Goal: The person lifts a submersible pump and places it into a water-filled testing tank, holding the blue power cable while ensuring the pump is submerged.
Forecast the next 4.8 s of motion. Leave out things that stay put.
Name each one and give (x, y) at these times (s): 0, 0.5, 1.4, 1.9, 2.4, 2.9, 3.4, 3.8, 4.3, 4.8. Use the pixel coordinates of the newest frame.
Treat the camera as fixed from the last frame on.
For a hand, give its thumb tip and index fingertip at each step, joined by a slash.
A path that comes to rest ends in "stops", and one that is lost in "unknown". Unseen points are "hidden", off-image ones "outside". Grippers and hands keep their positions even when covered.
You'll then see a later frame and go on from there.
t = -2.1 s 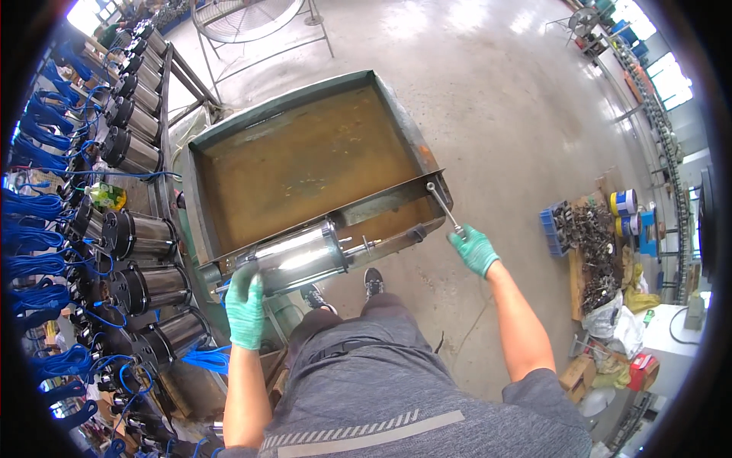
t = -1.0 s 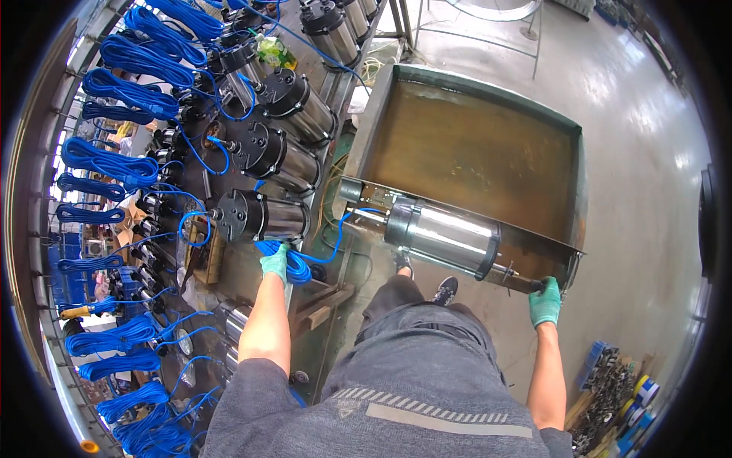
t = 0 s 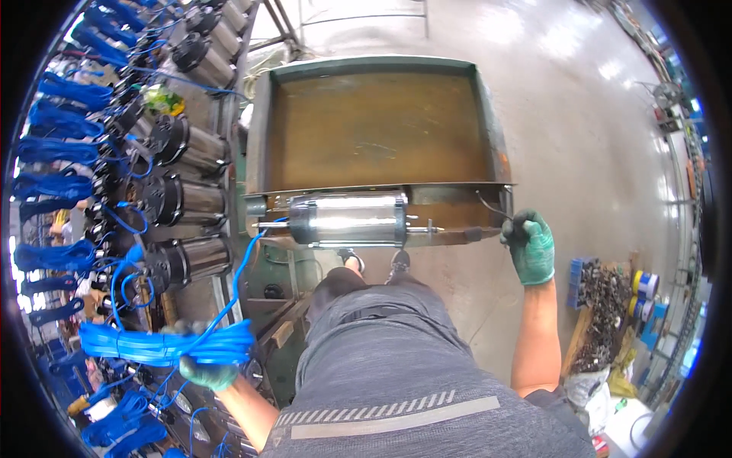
stainless steel submersible pump: (349, 220) (349, 220) (349, 220) (349, 220) (355, 202) (361, 146) (361, 145) (360, 155) (363, 165) (364, 168)
coiled blue power cable: (168, 343) (155, 283) (134, 216) (142, 196) (109, 182) (130, 97) (198, 58) (213, 65) (202, 130) (248, 172)
dark metal lifting hook: (496, 210) (475, 201) (436, 252) (442, 228) (444, 193) (443, 141) (422, 140) (421, 148) (421, 156) (422, 155)
small metal valve fitting: (272, 224) (272, 224) (272, 224) (272, 224) (273, 189) (278, 130) (301, 136) (304, 152) (306, 165) (308, 167)
left hand: (182, 361)/(167, 323) (156, 301)/(163, 263) (122, 240)/(134, 188) (143, 230)/(162, 185) (94, 183)/(114, 132) (109, 80)/(151, 52) (227, 80)/(230, 76) (242, 97)/(240, 91) (232, 161)/(223, 151) (263, 202)/(247, 198)
right hand: (527, 223)/(521, 219) (499, 206)/(490, 199) (468, 261)/(456, 260) (462, 244)/(452, 242) (473, 198)/(461, 194) (480, 147)/(466, 143) (444, 145)/(432, 142) (442, 154)/(434, 152) (436, 159)/(435, 157) (436, 156)/(436, 154)

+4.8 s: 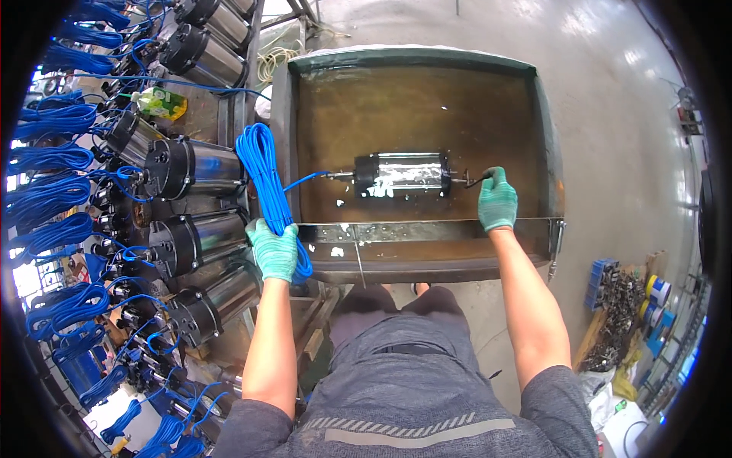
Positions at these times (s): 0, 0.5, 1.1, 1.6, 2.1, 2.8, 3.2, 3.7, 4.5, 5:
left hand: (291, 226)/(271, 221) (296, 219)/(265, 219) (292, 215)/(268, 217) (294, 214)/(268, 216) (290, 214)/(267, 217) (293, 214)/(269, 218) (294, 214)/(266, 216) (295, 214)/(268, 216) (295, 214)/(273, 217) (287, 207)/(277, 208)

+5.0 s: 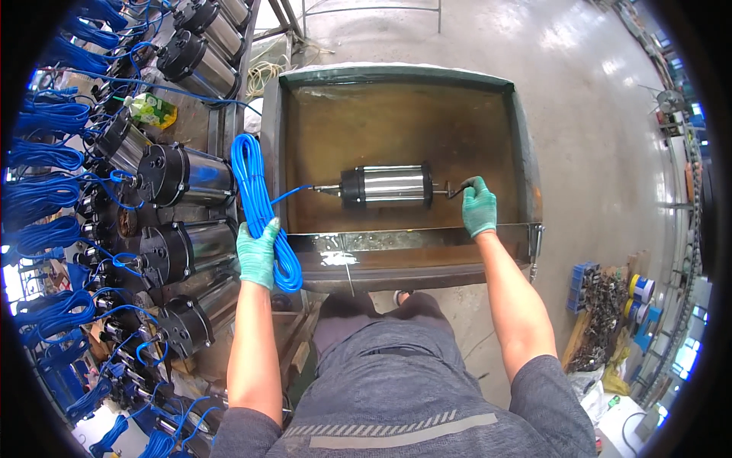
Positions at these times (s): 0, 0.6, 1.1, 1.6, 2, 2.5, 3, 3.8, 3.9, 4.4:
stainless steel submersible pump: (387, 187) (387, 190) (371, 188) (367, 190) (367, 187) (364, 185) (379, 191) (409, 267) (402, 272) (396, 275)
coiled blue power cable: (262, 210) (260, 180) (275, 182) (246, 173) (251, 164) (211, 153) (124, 169) (122, 260) (135, 259) (173, 262)
dark metal lifting hook: (457, 190) (461, 183) (447, 180) (448, 188) (439, 191) (436, 195) (466, 197) (504, 283) (498, 286) (486, 296)
small metal valve fitting: (326, 188) (321, 190) (311, 189) (302, 188) (299, 182) (295, 174) (288, 184) (310, 269) (308, 275) (311, 280)
left hand: (277, 218)/(267, 219) (259, 181)/(269, 185) (288, 201)/(278, 183) (248, 175)/(250, 172) (246, 159)/(249, 158) (235, 183)/(229, 162) (127, 202)/(147, 161) (138, 308)/(144, 259) (157, 311)/(162, 265) (221, 331)/(202, 288)
right hand: (471, 186)/(467, 185) (475, 177)/(464, 173) (464, 172)/(452, 170) (466, 179)/(456, 176) (453, 188)/(443, 184) (447, 191)/(438, 188) (487, 191)/(477, 185) (537, 266)/(527, 264) (525, 269)/(516, 269) (512, 280)/(501, 281)

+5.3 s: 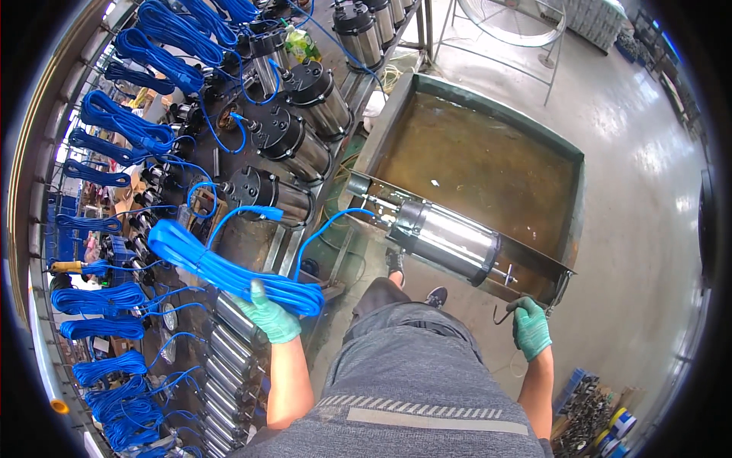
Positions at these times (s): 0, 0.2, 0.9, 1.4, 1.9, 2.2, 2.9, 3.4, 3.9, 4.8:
coiled blue power cable: (234, 271) (231, 264) (241, 245) stops
dark metal lifting hook: (506, 313) (511, 314) (535, 304) (535, 304) hidden hidden hidden hidden hidden hidden
left hand: (254, 279)/(238, 270) (232, 254)/(231, 256) (353, 206)/(346, 186) (362, 196)/(361, 187) (366, 199)/(368, 197) (384, 189)/(374, 202) (378, 204)/(383, 192) (384, 189)/(379, 198) (371, 219)/(381, 195) (377, 212)/(382, 197)
right hand: (520, 311)/(510, 310) (525, 312)/(515, 312) (528, 321)/(529, 322) (516, 298)/(523, 300) (491, 280)/(498, 281) (495, 283)/(502, 278) (491, 288)/(499, 286) (496, 274)/(501, 272) (504, 261)/(496, 282) (503, 274)/(499, 269)

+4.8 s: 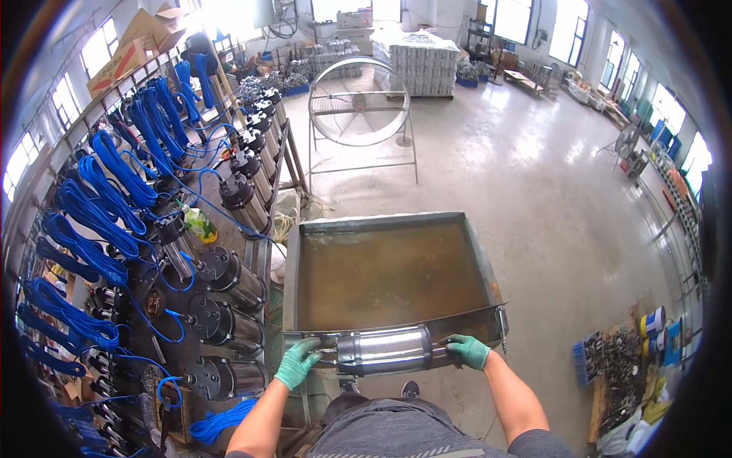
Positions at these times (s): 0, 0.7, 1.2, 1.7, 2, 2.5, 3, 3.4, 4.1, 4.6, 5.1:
stainless steel submersible pump: (383, 350) (385, 351) (388, 352) (390, 352) (388, 352) (387, 352) (381, 350) (378, 348) (381, 349) (400, 347) (394, 349)
small metal valve fitting: (325, 350) (323, 350) (324, 349) (323, 348) (321, 347) (292, 342) stops
left hand: (319, 356)/(317, 342) (321, 357)/(318, 339) (316, 342)/(318, 337) (316, 340)/(318, 342) (313, 341)/(313, 347) (284, 345)/(276, 336) (341, 361)/(328, 348) (345, 357)/(325, 343) (325, 372)/(313, 361) (248, 423)/(252, 425) (217, 428)/(225, 425)
right hand: (448, 345)/(442, 344) (452, 349)/(447, 349) (453, 343)/(448, 338) (456, 356)/(457, 350) (447, 351)/(452, 354) (450, 342)/(447, 339) (448, 356)/(445, 350) (451, 343)/(446, 340) (500, 334)/(507, 329) (446, 326)/(451, 322) (436, 327)/(435, 335)

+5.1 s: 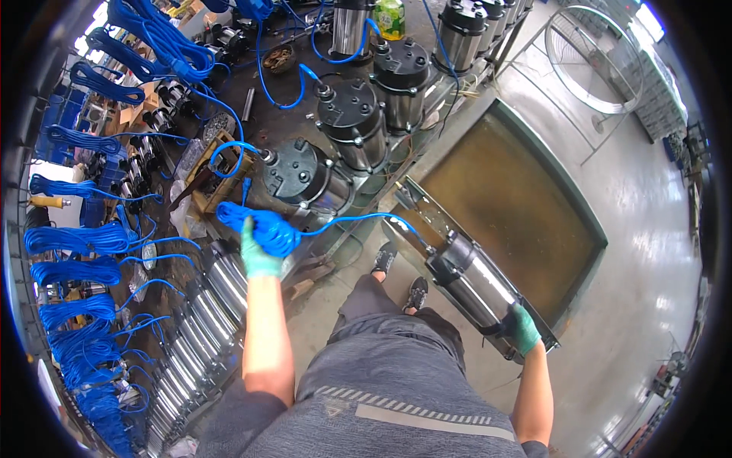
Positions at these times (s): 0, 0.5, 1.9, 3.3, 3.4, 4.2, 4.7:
stainless steel submersible pump: (475, 284) (474, 284) (273, 237) (247, 257) (246, 258) (267, 264) (267, 264)
coiled blue power cable: (258, 228) (201, 350) (70, 249) (80, 177) (81, 178) (78, 169) (78, 169)
left hand: (251, 220)/(262, 222) (201, 317)/(221, 251) (153, 240)/(137, 221) (128, 155)/(122, 152) (127, 157)/(122, 154) (242, 188)/(251, 179) (263, 140)/(272, 177)
right hand: (515, 303)/(505, 306) (515, 299)/(500, 295) (332, 231)/(312, 253) (309, 248)/(298, 274) (309, 248)/(297, 274) (417, 285)/(407, 295) (463, 294)/(448, 297)

